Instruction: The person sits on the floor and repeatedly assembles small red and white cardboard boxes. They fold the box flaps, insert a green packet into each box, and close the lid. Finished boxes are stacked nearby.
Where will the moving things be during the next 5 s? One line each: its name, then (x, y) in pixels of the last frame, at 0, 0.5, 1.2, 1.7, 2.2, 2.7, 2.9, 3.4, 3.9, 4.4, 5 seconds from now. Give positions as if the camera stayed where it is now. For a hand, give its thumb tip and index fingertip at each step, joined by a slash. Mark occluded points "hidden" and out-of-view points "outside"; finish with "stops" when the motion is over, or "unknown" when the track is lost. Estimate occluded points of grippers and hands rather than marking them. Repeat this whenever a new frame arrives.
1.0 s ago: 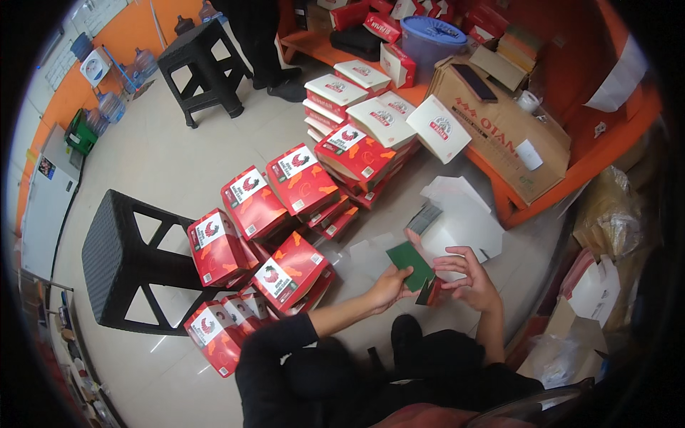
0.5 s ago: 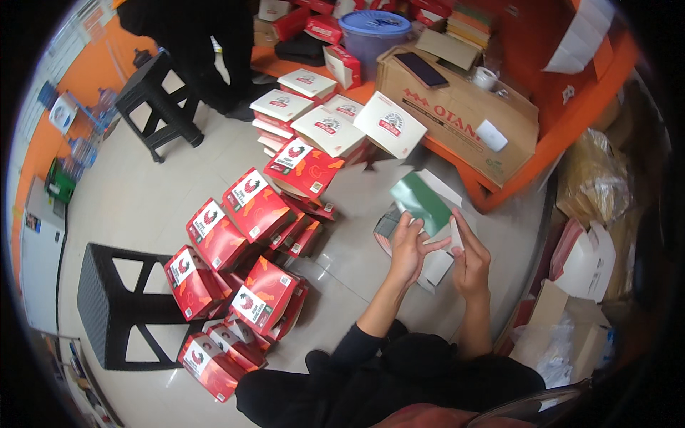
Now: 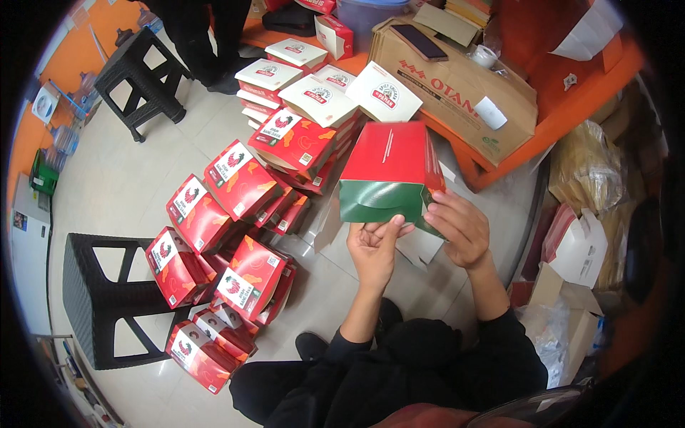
red and green cardboard food box: (387, 177) (381, 212) (380, 213) (376, 212) (359, 213) (377, 240) (367, 252) (361, 235) (367, 232) (364, 232) (354, 225)
left hand: (397, 217)/(385, 202) (406, 229)/(385, 212) (401, 230)/(375, 207) (405, 231)/(381, 204) (419, 228)/(392, 197) (356, 243)/(365, 224) (352, 246)/(355, 232) (362, 261)/(339, 237) (367, 259)/(362, 240) (360, 259)/(358, 242) (362, 252)/(364, 234)
right hand: (441, 224)/(432, 212) (426, 227)/(414, 222) (415, 233)/(401, 221) (408, 239)/(402, 197) (421, 230)/(419, 211) (415, 199)/(404, 195) (380, 229)/(375, 220) (375, 214)/(385, 209) (379, 224)/(385, 216) (376, 229)/(381, 222) (396, 222)/(393, 209)

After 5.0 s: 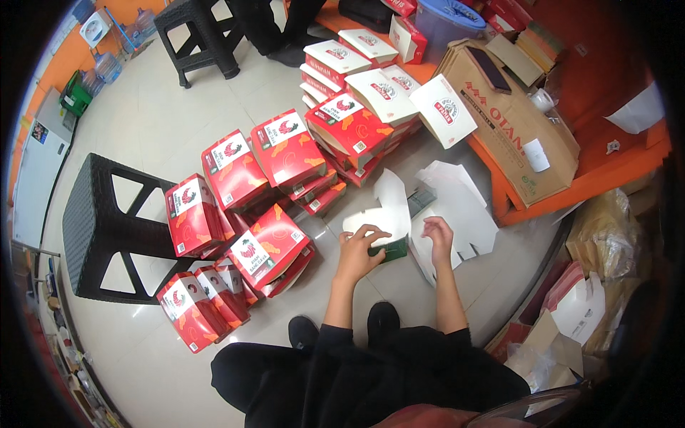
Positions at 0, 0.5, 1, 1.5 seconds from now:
red and green cardboard food box: (381, 225) (380, 247) (378, 262) (384, 269)
left hand: (382, 253)/(389, 236) (391, 280)/(389, 266) (373, 229)/(359, 210) (362, 241)/(359, 236)
right hand: (419, 233)/(419, 219) (422, 249)/(423, 232) (420, 272)/(431, 251) (450, 205)/(445, 202)

